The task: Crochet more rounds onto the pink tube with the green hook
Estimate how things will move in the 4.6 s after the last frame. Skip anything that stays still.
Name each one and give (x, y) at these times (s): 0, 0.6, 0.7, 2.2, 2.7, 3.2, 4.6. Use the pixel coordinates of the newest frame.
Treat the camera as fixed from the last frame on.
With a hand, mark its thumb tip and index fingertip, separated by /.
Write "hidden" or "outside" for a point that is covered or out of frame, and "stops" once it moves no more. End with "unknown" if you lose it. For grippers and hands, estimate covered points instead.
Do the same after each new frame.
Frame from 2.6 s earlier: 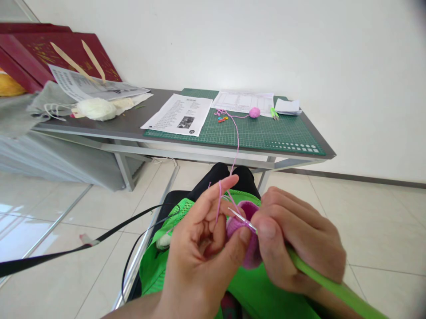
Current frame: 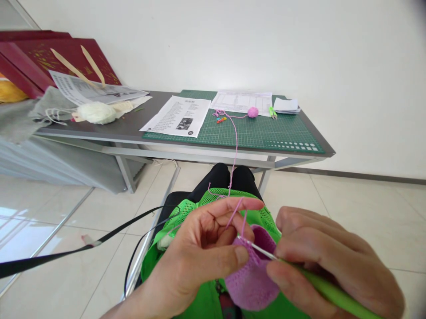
pink crocheted tube: (254, 271) (252, 273) (253, 274) (256, 280) (259, 274) (258, 257) (265, 269)
green-handled crochet hook: (310, 279) (312, 276) (314, 277) (337, 286) (308, 279) (302, 271) (324, 276)
left hand: (266, 252)/(263, 207) (264, 250)/(261, 203) (264, 251)/(262, 204) (265, 262)/(270, 214) (275, 261)/(276, 217) (269, 247)/(263, 192) (269, 252)/(265, 187)
right hand: (262, 250)/(286, 279) (249, 275)/(267, 277) (245, 285)/(264, 276) (307, 272)/(330, 297) (269, 251)/(288, 297) (272, 252)/(260, 244) (295, 258)/(279, 261)

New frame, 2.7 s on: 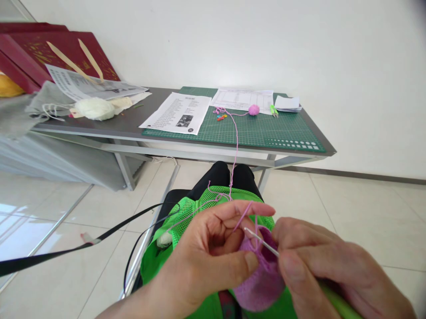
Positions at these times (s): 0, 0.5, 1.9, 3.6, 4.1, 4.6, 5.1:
pink crocheted tube: (260, 273) (259, 256) (266, 268) (236, 222) (240, 244) (247, 255) (258, 272)
green-handled crochet hook: (310, 278) (304, 271) (328, 276) hidden (298, 270) (321, 286) (314, 274)
left hand: (277, 260)/(278, 215) (270, 245)/(264, 190) (270, 250)/(266, 185) (249, 218)/(224, 174) (244, 227)/(234, 178) (252, 232)/(246, 185) (266, 248)/(265, 198)
right hand: (270, 250)/(289, 296) (273, 251)/(261, 242) (299, 258)/(280, 260) unknown

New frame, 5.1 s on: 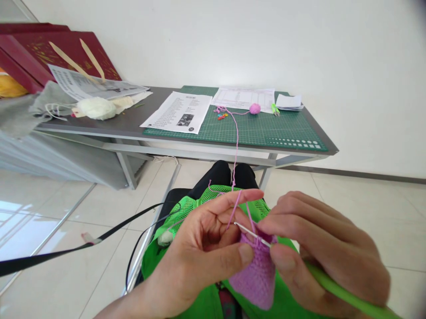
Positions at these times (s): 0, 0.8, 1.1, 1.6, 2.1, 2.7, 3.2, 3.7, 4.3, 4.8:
pink crocheted tube: (258, 270) (243, 231) (254, 257) (257, 260) (259, 250) (262, 255) (260, 275) (264, 280) (266, 268) (236, 215)
green-handled crochet hook: (314, 273) (289, 258) (311, 272) (323, 271) (336, 268) (314, 281) (332, 274) (341, 270) (332, 290) (282, 258)
left hand: (265, 247)/(265, 196) (254, 210)/(238, 176) (262, 234)/(254, 188) (267, 236)/(261, 191) (265, 238)/(262, 185) (266, 245)/(245, 161) (265, 252)/(255, 172) (266, 253)/(259, 178) (273, 246)/(259, 181) (248, 211)/(225, 167)
right hand: (265, 237)/(265, 250) (262, 212)/(258, 238) (240, 226)/(254, 244) unknown

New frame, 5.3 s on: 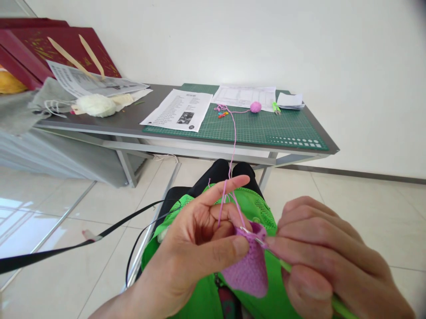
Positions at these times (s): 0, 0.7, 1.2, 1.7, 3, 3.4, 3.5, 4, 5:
pink crocheted tube: (248, 262) (259, 256) (257, 258) (243, 209) (261, 249) (256, 245) (255, 239) (268, 269) (262, 265)
green-handled crochet hook: (300, 276) (333, 283) (320, 265) (288, 257) (343, 266) (307, 270) (307, 272) (326, 276) (324, 290)
left hand: (256, 239)/(248, 181) (264, 242)/(261, 186) (263, 234)/(252, 177) (259, 214)/(229, 168) (271, 246)/(264, 186) (264, 240)/(250, 167) (265, 237)/(241, 161) (262, 243)/(244, 163) (273, 243)/(250, 171)
right hand: (296, 291)/(263, 258) (320, 268)/(296, 270) (265, 216)/(288, 259) (265, 212)/(261, 238) (311, 222)/(315, 273) (282, 252)/(261, 237) (282, 246)/(259, 227) (305, 263)/(276, 249) unknown

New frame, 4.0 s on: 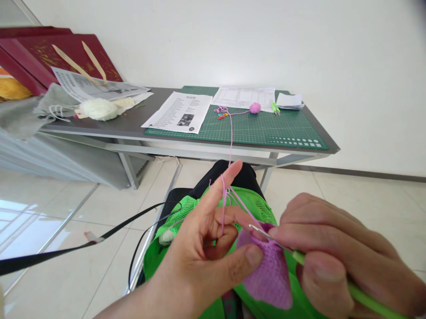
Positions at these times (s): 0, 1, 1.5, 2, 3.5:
pink crocheted tube: (266, 269) (260, 265) (240, 221) (248, 252) (240, 218)
green-handled crochet hook: (323, 276) (321, 289) (288, 262) (305, 277) (292, 262)
left hand: (261, 244)/(242, 164) (272, 244)/(248, 172) (250, 218)/(215, 163) (255, 234)/(238, 172) (248, 209)/(218, 165)
right hand: (302, 262)/(275, 249) (306, 280)/(283, 270) (262, 222)/(250, 234) (297, 265)/(275, 257) (256, 204)/(269, 250)

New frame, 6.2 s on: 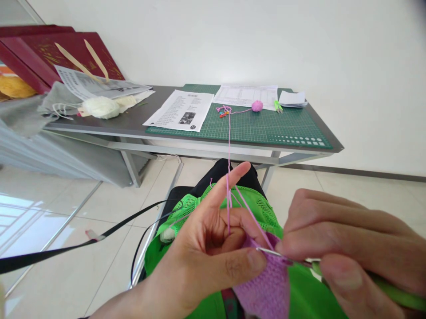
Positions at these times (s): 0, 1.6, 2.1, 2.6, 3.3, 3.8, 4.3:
pink crocheted tube: (266, 280) (258, 260) (266, 258) (265, 257) (260, 255) (268, 268) (274, 256)
green-handled crochet hook: (339, 276) (319, 282) (341, 283) (332, 265) (325, 269) (335, 269) (348, 268)
left hand: (267, 254)/(250, 164) (263, 232)/(239, 167) (267, 240)/(249, 168) (268, 224)/(237, 160) (267, 228)/(247, 171) (277, 246)/(260, 179) (278, 253)/(249, 158)
right hand: (307, 265)/(287, 266) (286, 254)/(292, 267) (326, 273)/(302, 275) (274, 209)/(297, 259) (294, 240)/(291, 252) unknown

